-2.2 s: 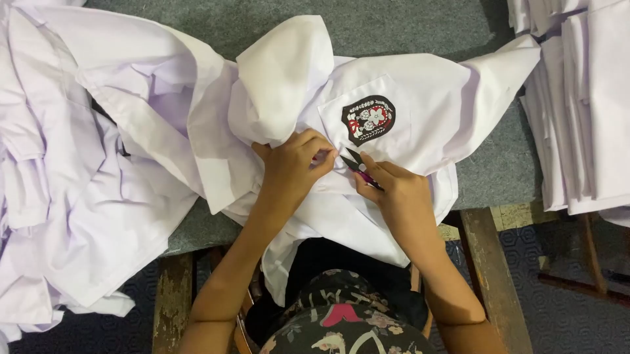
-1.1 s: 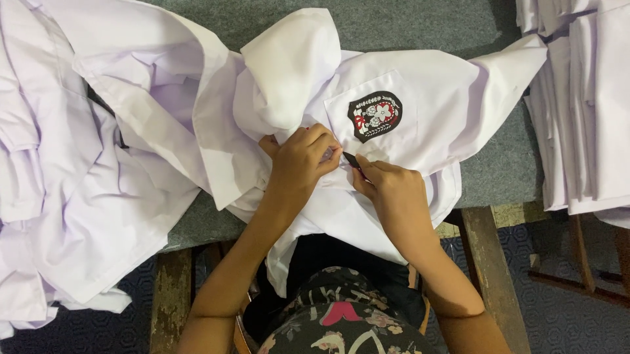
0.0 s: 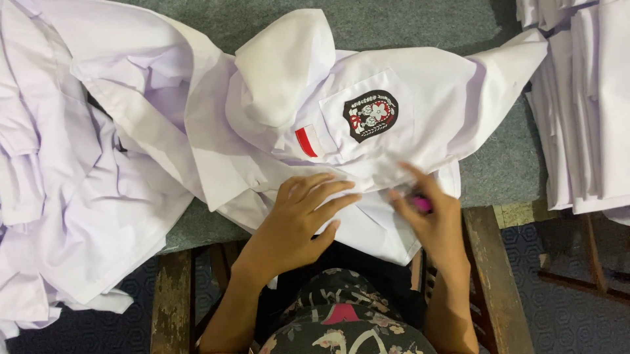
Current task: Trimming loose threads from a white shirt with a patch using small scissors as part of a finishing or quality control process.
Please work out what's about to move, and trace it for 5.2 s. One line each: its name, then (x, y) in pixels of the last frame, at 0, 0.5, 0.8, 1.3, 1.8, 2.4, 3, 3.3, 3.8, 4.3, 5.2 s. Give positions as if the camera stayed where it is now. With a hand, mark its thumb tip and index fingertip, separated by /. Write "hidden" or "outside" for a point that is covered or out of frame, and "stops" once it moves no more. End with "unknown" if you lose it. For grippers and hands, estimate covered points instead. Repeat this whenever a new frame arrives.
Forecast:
black and pink thread snips: (417, 200) (408, 200) (399, 200) (429, 228) (430, 168) (434, 171) (420, 192) (399, 167) (416, 160) (413, 174) (399, 208)
left hand: (337, 221)/(358, 201) (316, 225)/(328, 211) (257, 211)/(268, 199) (216, 205)/(202, 181) (231, 189)/(219, 186) (214, 168)/(206, 162) (210, 169)/(211, 172) (212, 169)/(211, 174) (210, 170)/(210, 173) (300, 217)/(295, 212) (360, 169)/(360, 175)
right hand: (389, 197)/(401, 165) (385, 195)/(385, 184) (379, 200)/(382, 188) (415, 229)/(401, 219) (423, 161)/(429, 157) (417, 167)/(424, 153) (393, 185)/(393, 179) (391, 166)/(393, 149) (401, 157)/(406, 151) (394, 173)/(397, 154) (392, 189)/(386, 185)

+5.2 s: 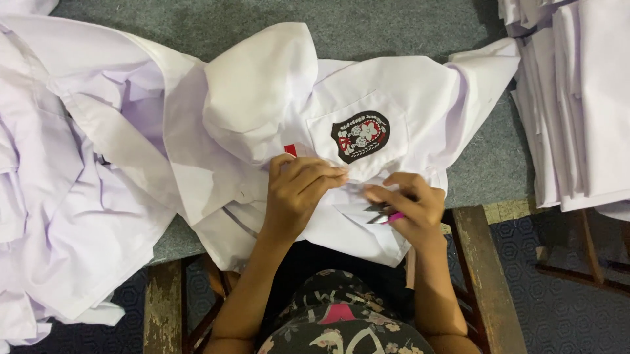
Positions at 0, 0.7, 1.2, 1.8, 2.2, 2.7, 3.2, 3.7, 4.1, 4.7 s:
black and pink thread snips: (385, 212) (378, 192) (392, 201) (419, 235) (406, 195) (407, 187) (408, 183) (406, 180) (430, 188) (403, 176)
left hand: (343, 176)/(343, 182) (344, 177)/(341, 168) (339, 177)/(338, 175) (339, 177)/(340, 173) (340, 177)/(342, 175) (363, 184)/(362, 161) (374, 158)/(382, 156) (378, 161)/(383, 156) (368, 163)/(375, 162) (371, 161)/(378, 159)
right hand: (378, 194)/(371, 190) (366, 174)/(358, 173) (371, 180)/(368, 180) (381, 236)/(382, 236) (398, 177)/(395, 171) (408, 170)/(394, 164) (405, 166)/(394, 159) (406, 166)/(394, 158) (397, 194)/(428, 162) (393, 179)/(408, 163)

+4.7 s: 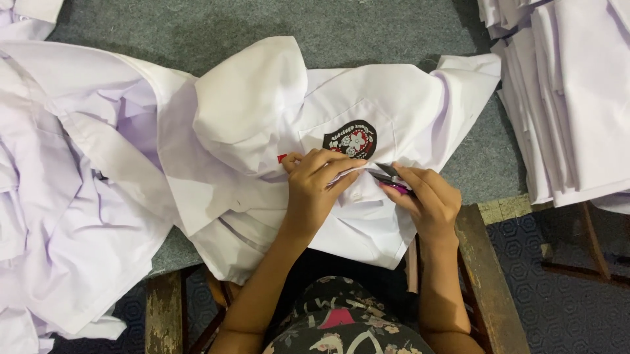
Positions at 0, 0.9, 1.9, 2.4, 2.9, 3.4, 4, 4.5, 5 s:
black and pink thread snips: (392, 178) (391, 179) (386, 177) (389, 180) (401, 161) (406, 163) (404, 173) (403, 181) (478, 176)
left hand: (358, 165)/(364, 162) (357, 163)/(363, 162) (356, 161)/(366, 164) (363, 168)/(367, 165) (363, 165)/(364, 158) (365, 165)/(366, 154) (368, 163)/(370, 160) (362, 157)/(361, 152) (372, 188)/(378, 167)
right hand: (382, 182)/(396, 165) (386, 177)/(395, 167) (382, 178)/(386, 163) (379, 188)/(386, 173) (400, 167)/(396, 150) (404, 170)/(411, 153) (389, 173)/(397, 155) (387, 182)/(396, 164) (451, 161)/(463, 181)

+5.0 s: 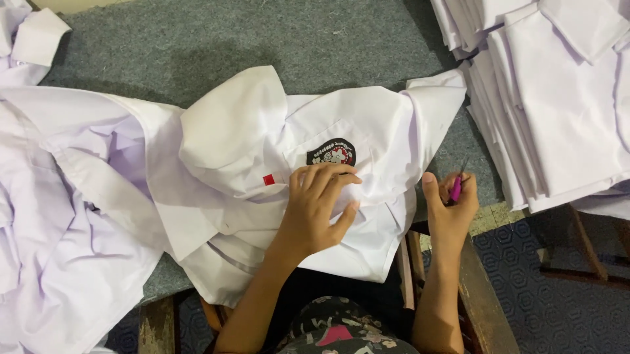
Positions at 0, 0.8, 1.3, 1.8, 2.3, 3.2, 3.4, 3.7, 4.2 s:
white shirt with badge patch: (273, 178) (271, 181) (272, 183) (266, 184) (273, 179) (239, 176) (237, 176) (226, 169) (212, 141)
black and pink thread snips: (457, 186) (482, 210) (463, 185) (409, 203) (433, 194) (330, 261) (336, 239) (316, 234) (327, 213)
left hand: (354, 202)/(359, 182) (350, 209)/(350, 172) (203, 229)/(196, 220) (170, 244)/(187, 242) (213, 255)/(197, 215) (221, 254)/(223, 203) (209, 251)/(216, 198) (242, 215)/(245, 180) (230, 192)/(233, 157)
right hand: (430, 172)/(443, 191) (469, 194)/(463, 211) (412, 188)/(440, 187) (381, 205)/(388, 209) (394, 173)/(418, 189) (283, 223)/(321, 248) (298, 219)/(325, 226) (259, 206)/(298, 228) (270, 192)/(315, 202)

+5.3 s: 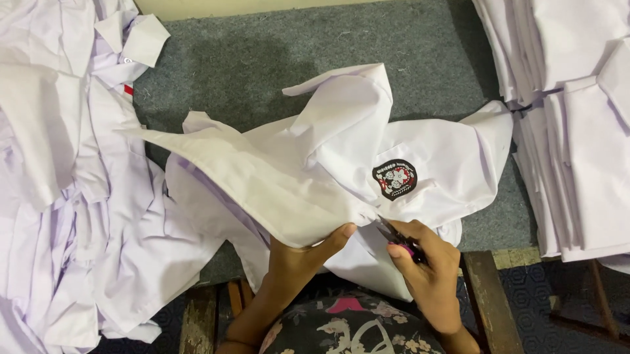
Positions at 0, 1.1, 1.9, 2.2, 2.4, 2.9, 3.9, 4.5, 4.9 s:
black and pink thread snips: (401, 240) (396, 234) (394, 233) (399, 232) (407, 234) (398, 240) (412, 215) (419, 234) (426, 234)
left hand: (351, 232)/(337, 204) (351, 232)/(343, 213) (350, 230)/(342, 209) (351, 232)/(340, 207) (351, 231)/(345, 209) (351, 234)/(339, 204) (274, 244)/(261, 198) (373, 230)/(358, 200) (372, 240)/(366, 213)
right hand: (391, 245)/(391, 224) (376, 237)/(406, 222) (375, 236)/(410, 232) (379, 234)/(414, 229) (387, 234)/(422, 228) (352, 254)/(377, 199) (385, 212)/(388, 199) (388, 220)/(394, 206) (391, 221)/(396, 207)

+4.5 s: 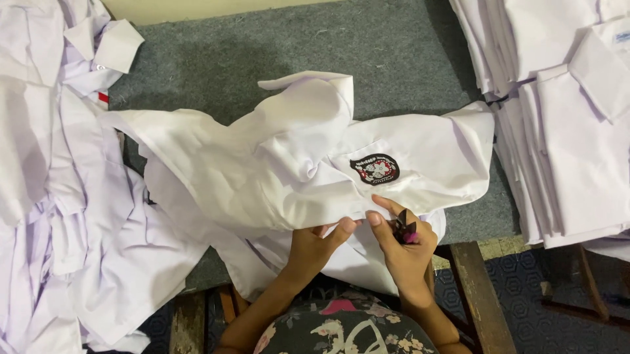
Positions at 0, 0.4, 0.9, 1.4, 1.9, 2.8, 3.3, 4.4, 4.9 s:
black and pink thread snips: (405, 228) (411, 227) (424, 237) (386, 251) (386, 249) (385, 249) (380, 246) (385, 236) (376, 227)
left hand: (359, 226)/(345, 197) (360, 236)/(353, 210) (360, 222)/(359, 225) (359, 221)/(357, 218) (360, 223)/(352, 231) (360, 225)/(358, 230) (361, 227)/(357, 227) (350, 213)/(337, 187) (348, 215)/(342, 205)
right hand: (373, 215)/(379, 201) (376, 216)/(381, 202) (434, 232)/(401, 241) (386, 231)/(374, 272) (387, 229)/(374, 266) (386, 233)/(376, 268) (384, 236)/(374, 267) (394, 219)/(384, 250) (383, 220)/(384, 247)

